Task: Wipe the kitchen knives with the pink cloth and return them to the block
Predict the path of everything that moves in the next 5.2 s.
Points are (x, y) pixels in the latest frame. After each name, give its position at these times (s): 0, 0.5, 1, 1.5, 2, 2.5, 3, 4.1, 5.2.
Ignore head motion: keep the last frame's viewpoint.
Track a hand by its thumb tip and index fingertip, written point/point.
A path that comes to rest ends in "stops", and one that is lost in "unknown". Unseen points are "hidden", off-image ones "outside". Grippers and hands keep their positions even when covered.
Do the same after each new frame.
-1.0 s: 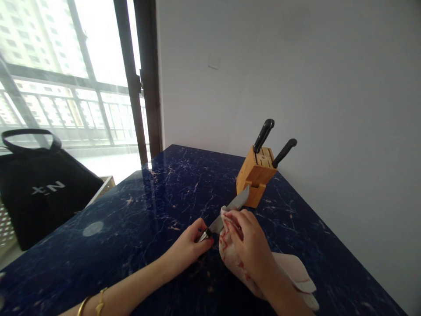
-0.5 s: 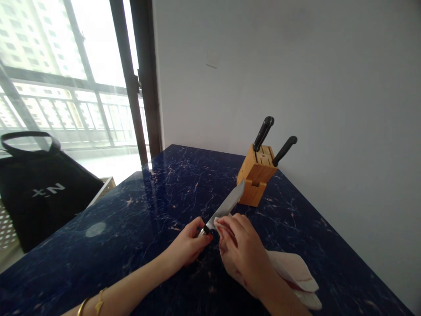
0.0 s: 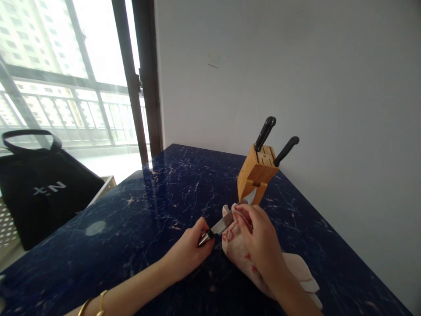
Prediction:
pink cloth with red pattern: (253, 262) (252, 260) (277, 267) (252, 262) (251, 262) (251, 262) (253, 259) (252, 260) (251, 268)
right hand: (238, 217)/(234, 211) (238, 216)/(233, 211) (233, 220)/(226, 214) (237, 216)/(232, 209) (237, 217)/(232, 209) (236, 218)/(231, 211) (242, 212)/(239, 206) (242, 213)/(238, 206) (236, 219)/(231, 213)

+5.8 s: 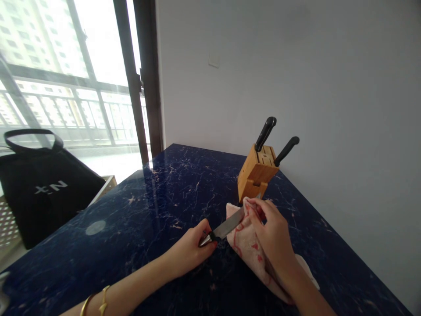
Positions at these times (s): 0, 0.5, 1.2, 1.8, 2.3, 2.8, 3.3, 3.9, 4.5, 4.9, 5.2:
kitchen knife with black and silver handle: (226, 226) (228, 226) (225, 224) (224, 217) stops
pink cloth with red pattern: (255, 255) (260, 251) (259, 250) (277, 266) stops
right hand: (250, 208)/(247, 202) (258, 204)/(258, 197) (256, 204)/(256, 199) (227, 225)/(221, 221) (227, 225)/(221, 221) (220, 233)/(213, 233) stops

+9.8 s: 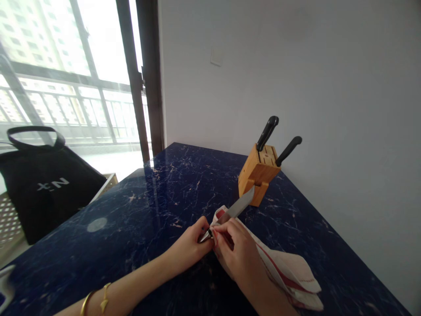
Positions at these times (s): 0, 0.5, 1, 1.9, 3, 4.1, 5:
kitchen knife with black and silver handle: (226, 216) (223, 215) (220, 210) (226, 215) (227, 214) (219, 209) (225, 213)
left hand: (213, 240)/(209, 238) (214, 236)/(207, 235) (212, 233)/(205, 232) (213, 238)/(207, 237) (215, 237)/(208, 236) (214, 229)/(206, 230) (213, 237)/(208, 236)
right hand: (219, 232)/(214, 233) (220, 232)/(214, 232) (221, 233)/(215, 233) (219, 232)/(213, 233) (218, 232)/(213, 229) (227, 225)/(221, 224) (220, 232)/(215, 231)

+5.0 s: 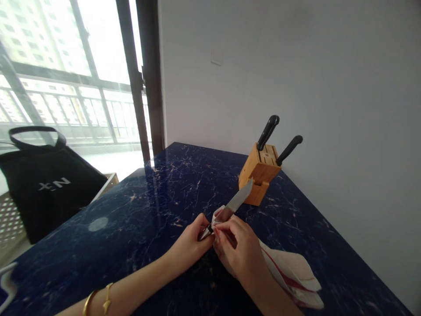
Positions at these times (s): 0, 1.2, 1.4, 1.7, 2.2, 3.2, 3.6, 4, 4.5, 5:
right hand: (221, 231)/(215, 231) (221, 231)/(214, 231) (221, 232)/(215, 231) (221, 231)/(215, 230) (221, 232)/(214, 230) (219, 232)/(214, 231) (221, 232)/(215, 231) (220, 230)/(212, 226) stops

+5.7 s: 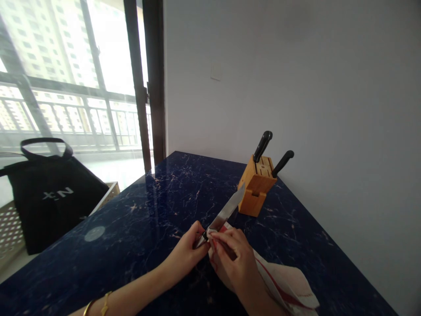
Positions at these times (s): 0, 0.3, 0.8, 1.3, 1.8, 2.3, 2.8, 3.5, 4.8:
kitchen knife with black and silver handle: (220, 219) (220, 220) (221, 221) (221, 220) (216, 217) (211, 220) (202, 214) (196, 214) (185, 219)
pink cloth with red pattern: (270, 276) (270, 278) (269, 277) (270, 277) (269, 276) (271, 277) (267, 275) (267, 272) (249, 265)
left hand: (211, 241)/(205, 242) (212, 242)/(205, 242) (212, 243)/(206, 243) (212, 242)/(205, 242) (213, 239)/(204, 238) (203, 224)/(206, 243) (204, 223)/(208, 224) (201, 219)/(206, 220) (199, 215)/(203, 232)
right hand: (217, 241)/(210, 234) (217, 241)/(210, 234) (217, 241)/(209, 234) (217, 242)/(210, 235) (219, 242)/(212, 236) (224, 239)/(216, 231) (216, 241)/(217, 226) (221, 240)/(221, 220) (236, 223)/(239, 222)

